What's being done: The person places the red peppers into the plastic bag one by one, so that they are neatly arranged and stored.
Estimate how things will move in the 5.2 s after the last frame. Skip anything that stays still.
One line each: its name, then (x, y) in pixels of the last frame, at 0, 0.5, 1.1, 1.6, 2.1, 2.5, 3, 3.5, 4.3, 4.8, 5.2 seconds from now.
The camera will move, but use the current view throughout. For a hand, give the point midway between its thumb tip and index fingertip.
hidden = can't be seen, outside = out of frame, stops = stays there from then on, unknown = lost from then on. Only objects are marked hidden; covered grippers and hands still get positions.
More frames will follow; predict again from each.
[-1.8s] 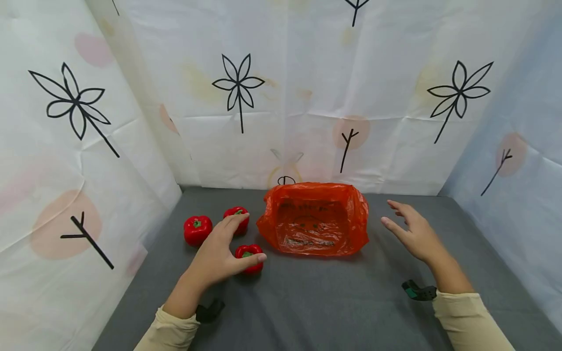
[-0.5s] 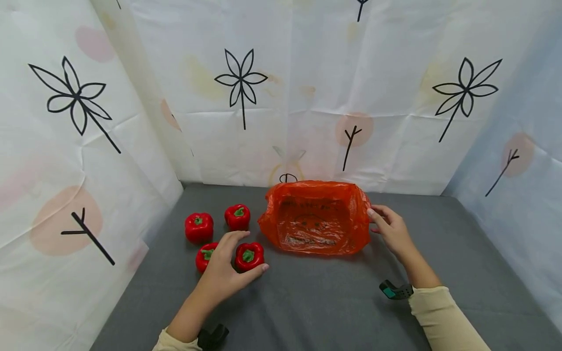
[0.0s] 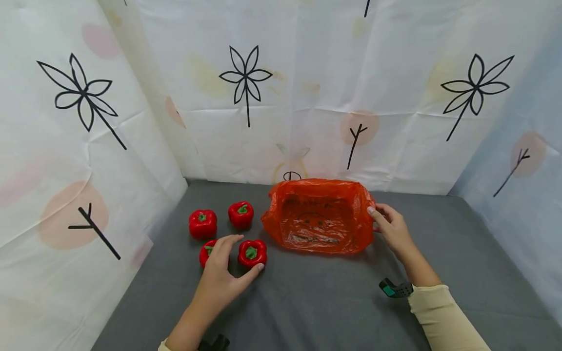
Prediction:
red bell pepper: (252, 254) (252, 254) (252, 254) (252, 254) (255, 254) (261, 256) (278, 251) (296, 238) (323, 223) (329, 217) (334, 214)
left hand: (252, 254) (255, 257) (255, 253) (253, 252) (254, 253) (263, 256) (280, 250) (299, 240) (325, 223) (331, 217) (336, 215)

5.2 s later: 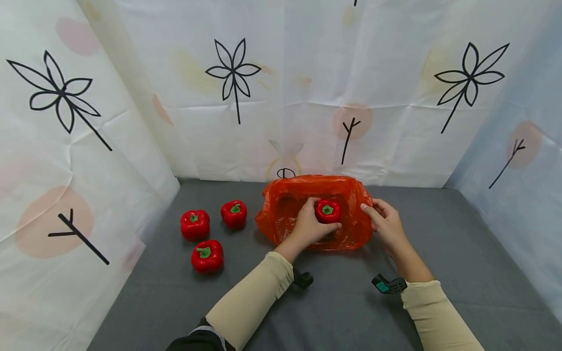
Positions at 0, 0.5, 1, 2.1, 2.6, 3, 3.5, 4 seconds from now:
left hand: (331, 212) (334, 206) (335, 206) (336, 207) (330, 211) (323, 217) (307, 230) (266, 226)

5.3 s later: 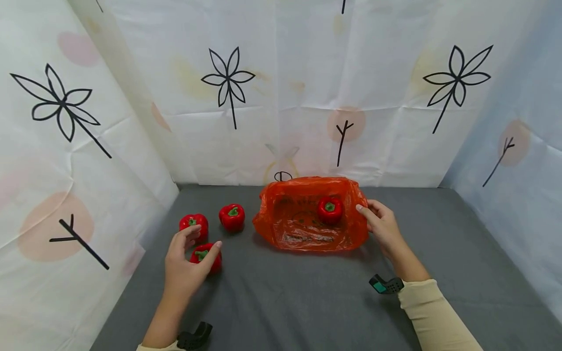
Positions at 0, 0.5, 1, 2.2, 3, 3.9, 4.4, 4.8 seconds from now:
red bell pepper: (206, 258) (206, 258) (206, 258) (206, 259) (210, 260) (222, 254) (236, 244) (248, 239)
left hand: (206, 237) (205, 244) (208, 249) (210, 256) (214, 257) (227, 252) (242, 242) (254, 237)

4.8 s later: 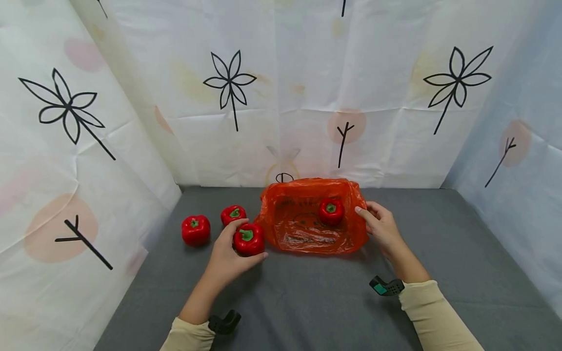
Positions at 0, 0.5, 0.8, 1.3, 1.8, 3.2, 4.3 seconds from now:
red bell pepper: (249, 240) (264, 233) (273, 231) (285, 229) (293, 224) (306, 218) (305, 220)
left hand: (255, 238) (272, 233) (280, 230) (293, 228) (300, 225) (309, 218) (310, 220)

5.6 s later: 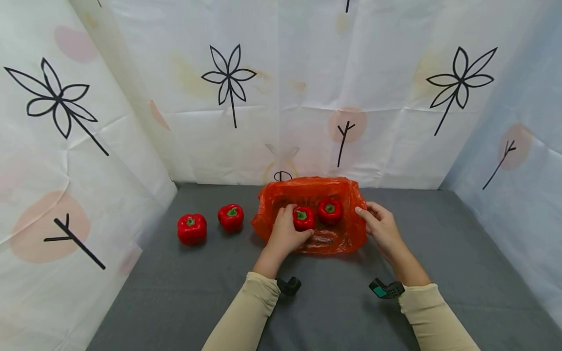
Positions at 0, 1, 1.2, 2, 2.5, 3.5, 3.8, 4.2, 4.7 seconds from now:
left hand: (304, 218) (305, 210) (305, 209) (303, 210) (302, 214) (244, 193) (235, 193) (229, 197) (230, 202)

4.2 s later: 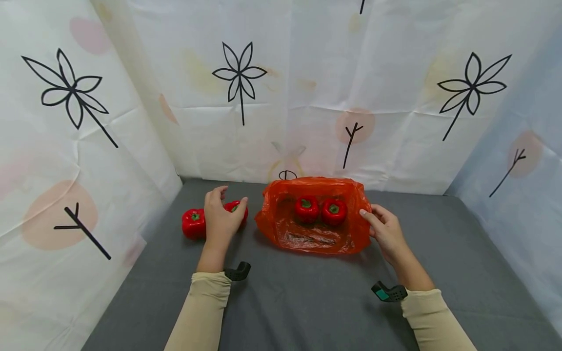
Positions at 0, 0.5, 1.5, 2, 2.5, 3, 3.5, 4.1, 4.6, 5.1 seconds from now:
red bell pepper: (235, 213) (235, 213) (235, 213) (236, 212) (236, 212) (236, 212) (235, 211) (236, 204) (238, 199) (246, 198)
left hand: (235, 193) (236, 199) (237, 205) (237, 209) (237, 211) (236, 211) (236, 209) (237, 202) (241, 195) (250, 194)

